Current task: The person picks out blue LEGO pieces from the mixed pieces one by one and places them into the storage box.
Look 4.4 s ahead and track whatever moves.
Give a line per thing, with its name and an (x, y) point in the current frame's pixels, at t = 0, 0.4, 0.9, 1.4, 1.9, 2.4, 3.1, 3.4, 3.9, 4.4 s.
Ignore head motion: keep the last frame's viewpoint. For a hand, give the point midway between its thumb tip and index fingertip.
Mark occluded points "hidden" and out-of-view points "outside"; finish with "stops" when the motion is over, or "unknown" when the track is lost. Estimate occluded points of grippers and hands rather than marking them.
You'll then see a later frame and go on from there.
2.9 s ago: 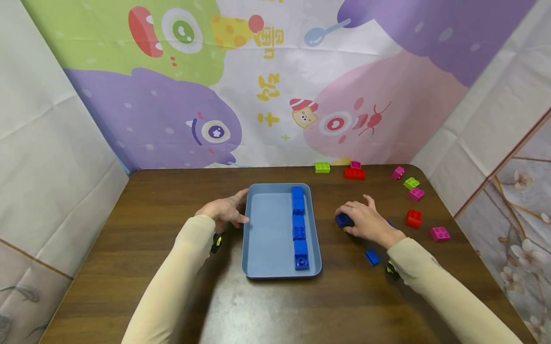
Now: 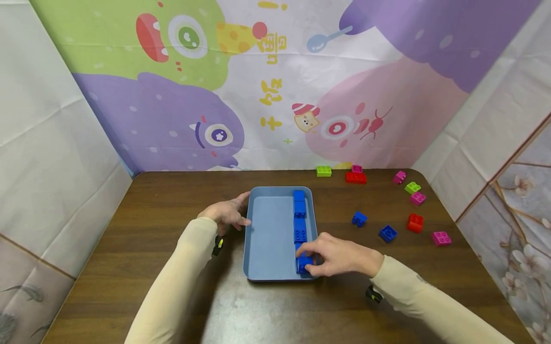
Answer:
blue square LEGO brick: (305, 264) (304, 269) (303, 270) (302, 270) (295, 269) (288, 269) stops
right hand: (297, 259) (296, 262) (295, 263) (293, 264) (287, 265) (283, 266) (314, 225) (337, 211) (345, 219) (340, 217)

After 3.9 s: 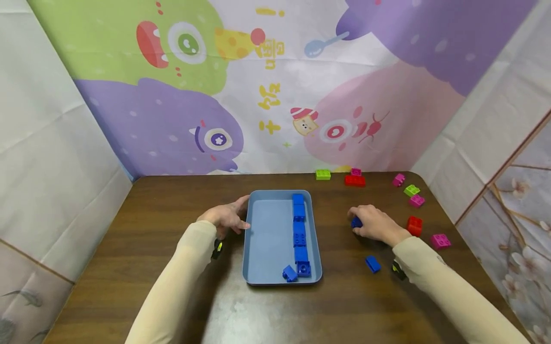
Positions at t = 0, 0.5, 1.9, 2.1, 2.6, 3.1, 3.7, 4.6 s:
small blue LEGO brick: (356, 223) (351, 220) (283, 231) stops
dark blue square LEGO brick: (386, 236) (386, 236) (386, 236) (386, 236) (386, 236) (386, 236) (385, 234) (352, 220)
right hand: (344, 221) (339, 219) (275, 235) (273, 234) (289, 219) (344, 210) (369, 231) (339, 219)

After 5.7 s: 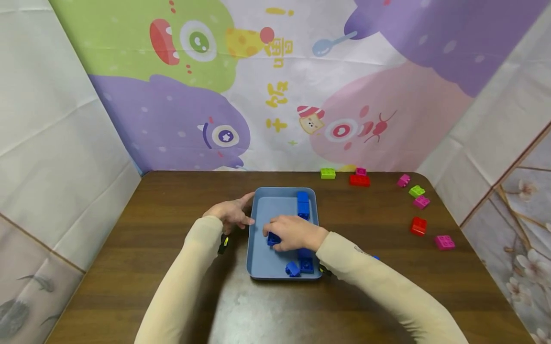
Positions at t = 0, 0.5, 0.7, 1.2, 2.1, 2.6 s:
narrow blue LEGO brick: (376, 258) (376, 258) (376, 258) (376, 258) (376, 263) (351, 246)
right hand: (266, 239) (267, 237) (266, 235) (315, 217) (365, 260) (341, 246)

